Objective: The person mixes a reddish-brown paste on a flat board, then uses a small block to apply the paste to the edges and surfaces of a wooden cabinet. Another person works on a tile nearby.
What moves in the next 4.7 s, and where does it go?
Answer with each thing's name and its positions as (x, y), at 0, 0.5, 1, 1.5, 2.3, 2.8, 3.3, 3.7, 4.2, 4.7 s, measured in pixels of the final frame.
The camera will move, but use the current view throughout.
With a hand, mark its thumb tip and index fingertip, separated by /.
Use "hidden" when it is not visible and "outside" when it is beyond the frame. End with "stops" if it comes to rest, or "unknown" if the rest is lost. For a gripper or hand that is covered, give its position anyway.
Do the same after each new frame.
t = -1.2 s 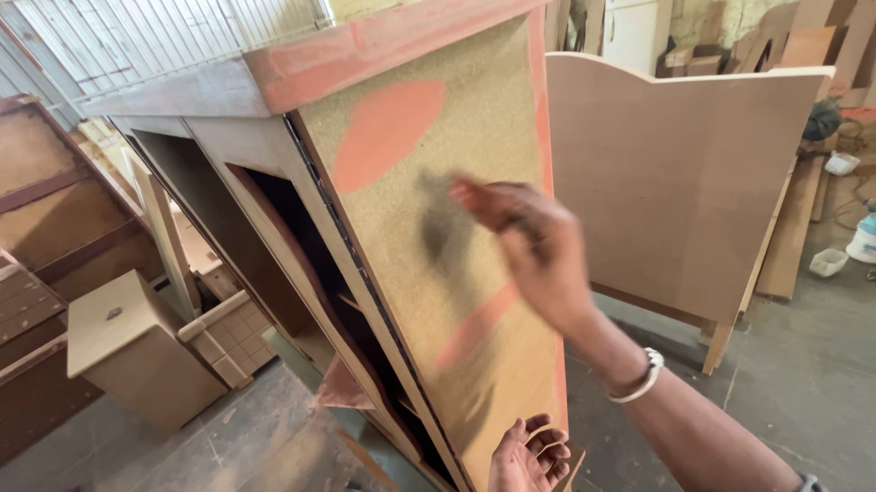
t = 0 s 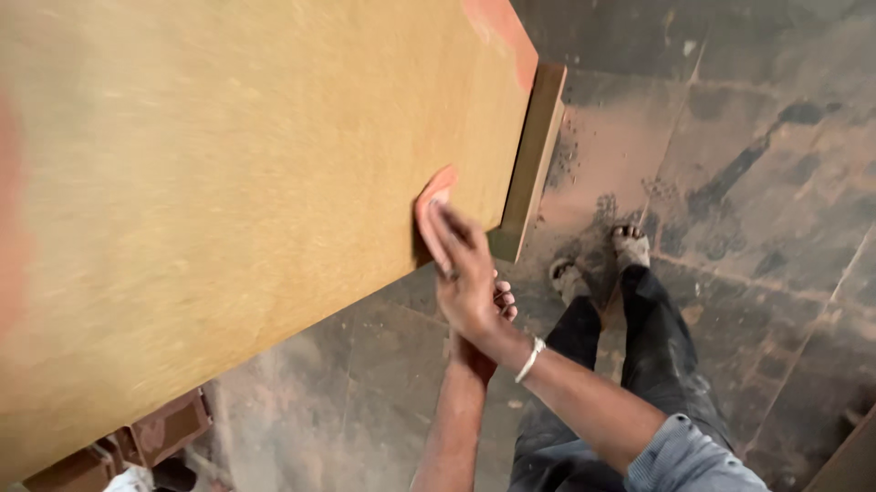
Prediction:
small paste-coated scraper: (441, 225) (455, 189) (485, 109) (492, 96) (469, 83) (460, 111) (500, 298) (366, 337) (267, 207) (224, 160)
left hand: (467, 281)/(490, 272) (471, 290)/(494, 287) (493, 256)/(520, 249) (491, 240)/(517, 235) (501, 224)/(523, 219) (506, 234)/(529, 231) (408, 318)/(437, 317) (302, 366)/(327, 353) (237, 288)/(255, 274) (230, 217)/(247, 214)
right hand: (440, 252)/(433, 213) (467, 202)/(456, 180) (486, 142)/(479, 82) (493, 111)/(487, 90) (498, 112)/(481, 65) (481, 126)/(452, 93) (512, 292)/(504, 282) (368, 338)/(366, 334) (264, 207)/(277, 201) (240, 193)/(225, 177)

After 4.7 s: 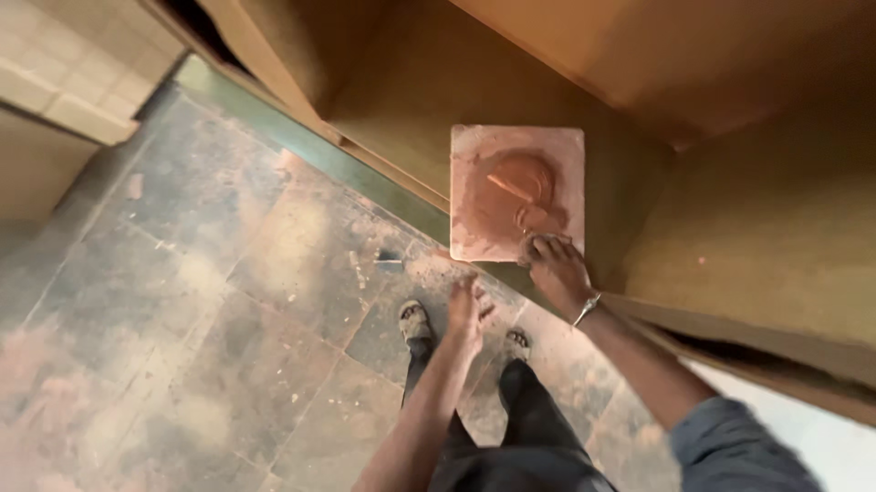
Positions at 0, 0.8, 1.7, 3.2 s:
small paste-coated scraper: (542, 227) (496, 207) (629, 412) (698, 365)
left hand: (473, 281)/(476, 280) (459, 257)/(453, 256) (534, 362)/(534, 355) (702, 416)/(708, 421)
right hand: (533, 267)/(525, 243) (478, 220)/(484, 212) (636, 440)/(636, 420) (704, 371)/(695, 368)

